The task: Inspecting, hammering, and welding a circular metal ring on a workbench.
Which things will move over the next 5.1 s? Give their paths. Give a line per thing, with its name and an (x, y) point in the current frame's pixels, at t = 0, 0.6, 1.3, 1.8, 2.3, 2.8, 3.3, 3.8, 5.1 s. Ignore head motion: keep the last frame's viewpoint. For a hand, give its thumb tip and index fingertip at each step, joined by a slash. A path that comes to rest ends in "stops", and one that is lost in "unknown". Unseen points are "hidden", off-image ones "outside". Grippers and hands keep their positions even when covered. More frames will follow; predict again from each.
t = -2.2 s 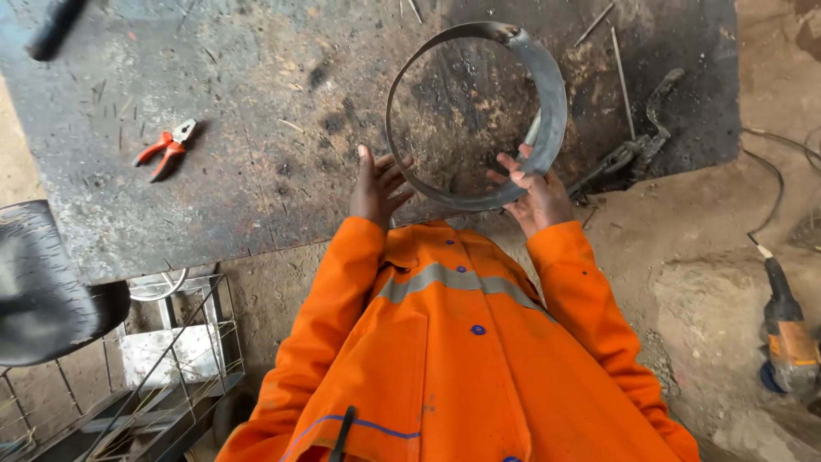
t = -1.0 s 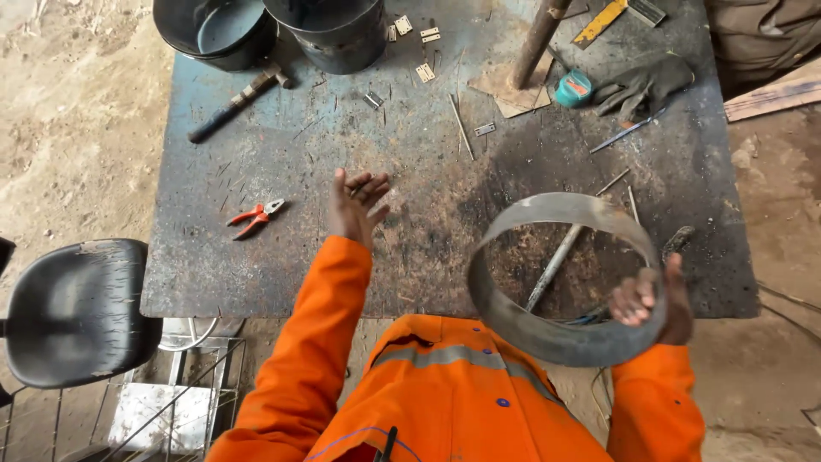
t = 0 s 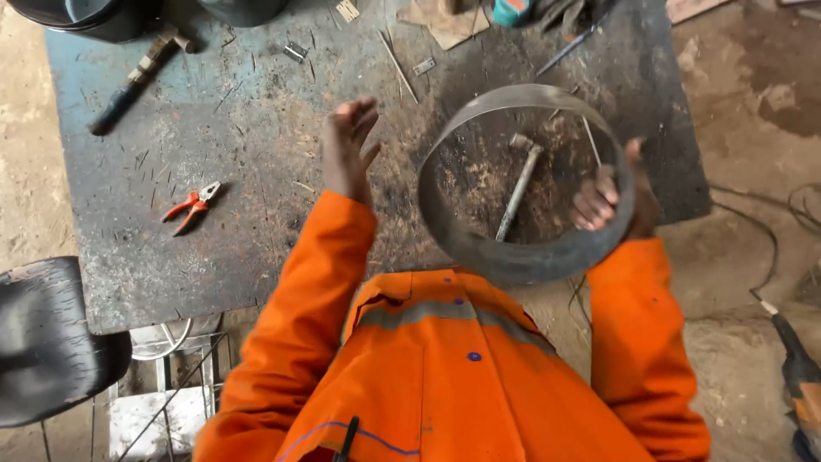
wide grey steel ring: (526, 182) (546, 190) (480, 181) (489, 194) (466, 170) (468, 204) (454, 232) (454, 217) (515, 244)
left hand: (336, 98)/(346, 98) (281, 92)/(308, 92) (390, 136)/(391, 173) (401, 142)/(415, 164) (361, 187)/(402, 187) (385, 218)/(392, 195) (357, 178)/(362, 168) (302, 156)/(323, 145) (419, 122)/(448, 126)
right hand: (641, 131)/(622, 192) (649, 152)/(630, 200) (676, 156)/(613, 151) (576, 185)/(560, 199) (543, 201)/(532, 219) (538, 249)/(523, 240) (548, 206)/(534, 243) (550, 160)/(529, 220) (646, 230)/(605, 260)

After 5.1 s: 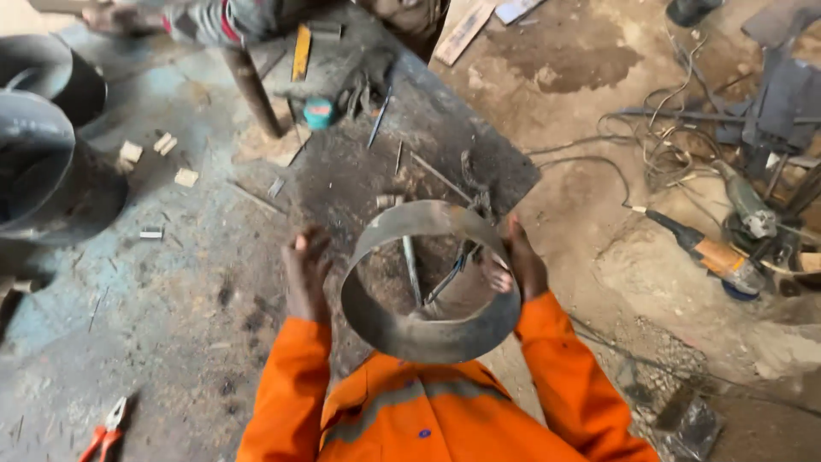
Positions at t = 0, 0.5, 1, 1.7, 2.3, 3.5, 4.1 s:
wide grey steel ring: (431, 281) (432, 288) (465, 261) (401, 256) (330, 288) (324, 295) (326, 300)
left hand: (295, 233)/(323, 223) (313, 231)/(346, 226) (294, 241)/(310, 220) (312, 250)/(337, 276) (250, 313)/(266, 299) (289, 338)/(271, 335) (288, 338)/(273, 339)
right hand: (510, 216)/(501, 253) (509, 224)/(493, 250) (543, 206)/(530, 246) (467, 213)/(440, 229) (377, 242)/(380, 252) (375, 280)/(375, 266) (463, 259)/(481, 257)

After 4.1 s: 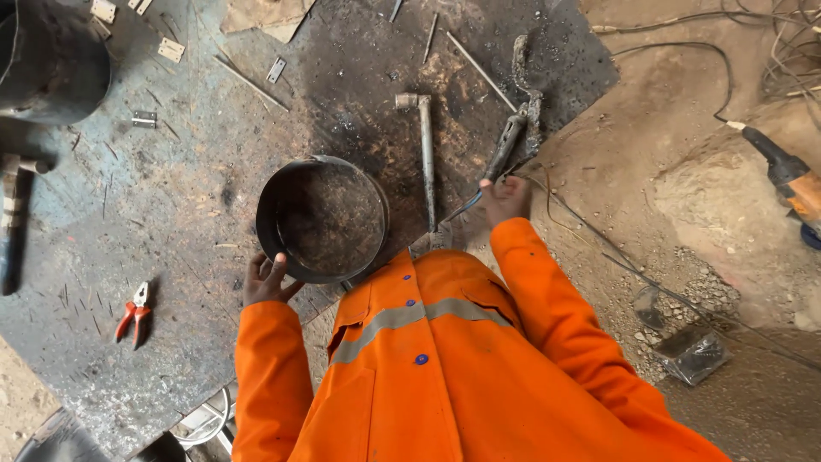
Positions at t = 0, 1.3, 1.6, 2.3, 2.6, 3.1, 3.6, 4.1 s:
wide grey steel ring: (323, 219) (325, 218) (333, 219) (324, 220) (324, 220) (333, 217) (310, 201) (372, 184)
welding electrode holder with rod and blue cable: (507, 144) hidden hidden outside (535, 0) (536, 14) stops
left hand: (285, 253)/(272, 250) (299, 257)/(287, 252) (306, 257)/(295, 256) (312, 314)/(302, 308) (325, 325)/(321, 323) (377, 264)/(377, 267) (370, 246)/(366, 236) (96, 313)/(126, 296)

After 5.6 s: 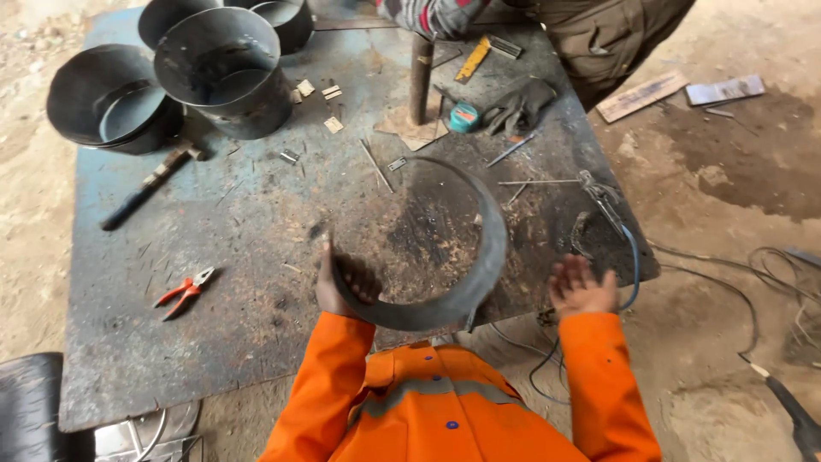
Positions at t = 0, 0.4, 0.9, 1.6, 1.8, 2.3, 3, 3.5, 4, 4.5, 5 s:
wide grey steel ring: (416, 243) (392, 216) (463, 229) (400, 222) (393, 230) (454, 219) (438, 226) (463, 235) (438, 276) (407, 260) (406, 245)
left hand: (320, 234)/(344, 279) (301, 231)/(319, 263) (332, 257)/(359, 284) (308, 221)/(323, 254) (308, 211)/(320, 248) (261, 216)/(312, 212) (223, 236)/(269, 222) (245, 225)/(294, 217) (330, 238)/(354, 271) (296, 230)/(313, 276) (298, 236)/(319, 278)
right hand: (606, 269)/(577, 259) (552, 233)/(525, 227) (546, 230)/(523, 218) (554, 213)/(526, 213) (563, 202)/(525, 205) (529, 205)/(517, 214) (527, 175)/(510, 217) (541, 163)/(517, 211) (571, 189)/(525, 202) (532, 209)/(490, 218) (515, 212)/(469, 223)

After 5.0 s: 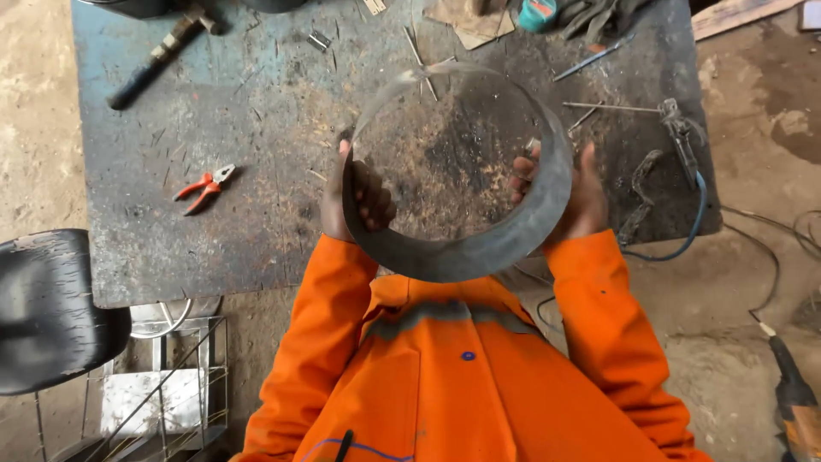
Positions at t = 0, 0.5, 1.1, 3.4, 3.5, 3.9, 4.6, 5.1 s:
wide grey steel ring: (457, 172) (558, 147) (468, 164) (616, 184) (561, 167) (440, 185) (344, 188) (373, 174)
left hand: (341, 146)/(361, 197) (281, 151)/(337, 149) (340, 156)/(386, 171) (206, 267)/(202, 269) (287, 211)/(313, 207) (358, 152)/(389, 170) (243, 170)/(264, 221) (293, 142)/(299, 188)
right hand: (596, 152)/(537, 157) (665, 185)/(642, 192) (570, 181)/(548, 213) (756, 182)/(658, 184) (674, 173)/(619, 191) (553, 169)/(526, 185) (734, 179)/(672, 166) (703, 135)/(647, 124)

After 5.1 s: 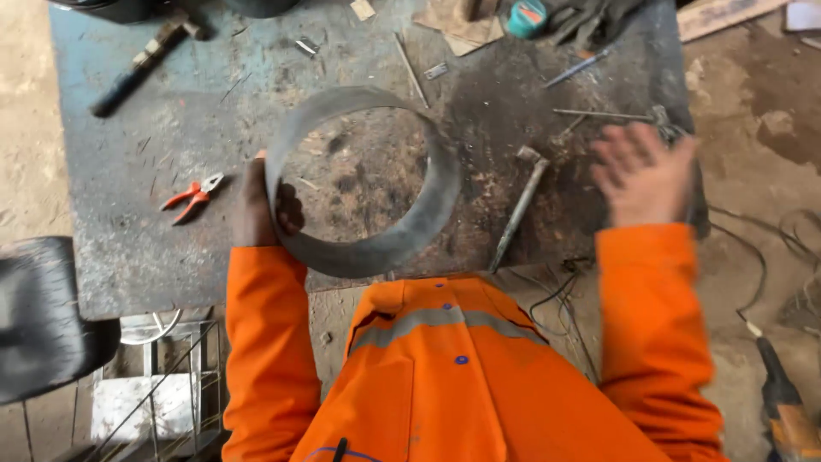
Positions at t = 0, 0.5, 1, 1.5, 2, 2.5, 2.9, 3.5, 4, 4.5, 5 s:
wide grey steel ring: (363, 181) (443, 150) (510, 173) (530, 172) (527, 176) (527, 170) (451, 151) (444, 197) (418, 202) (409, 189) (408, 184)
left hand: (281, 150)/(289, 197) (321, 171)/(333, 213) (298, 158)/(330, 171) (237, 137)/(280, 126) (256, 156)/(296, 140) (317, 150)/(349, 145) (349, 176)/(377, 213) (347, 194)/(370, 232) (337, 218)/(353, 227) (385, 231)/(375, 238) (382, 228)/(367, 236)
right hand: (694, 142)/(639, 129) (574, 169)/(532, 168) (597, 183)/(580, 202) (642, 136)/(610, 196) (644, 146)/(613, 201) (639, 189)/(610, 194) (533, 175)/(505, 189) (538, 183)/(506, 180) (457, 215)/(478, 203) (448, 204)/(474, 193) (455, 206)/(469, 191)

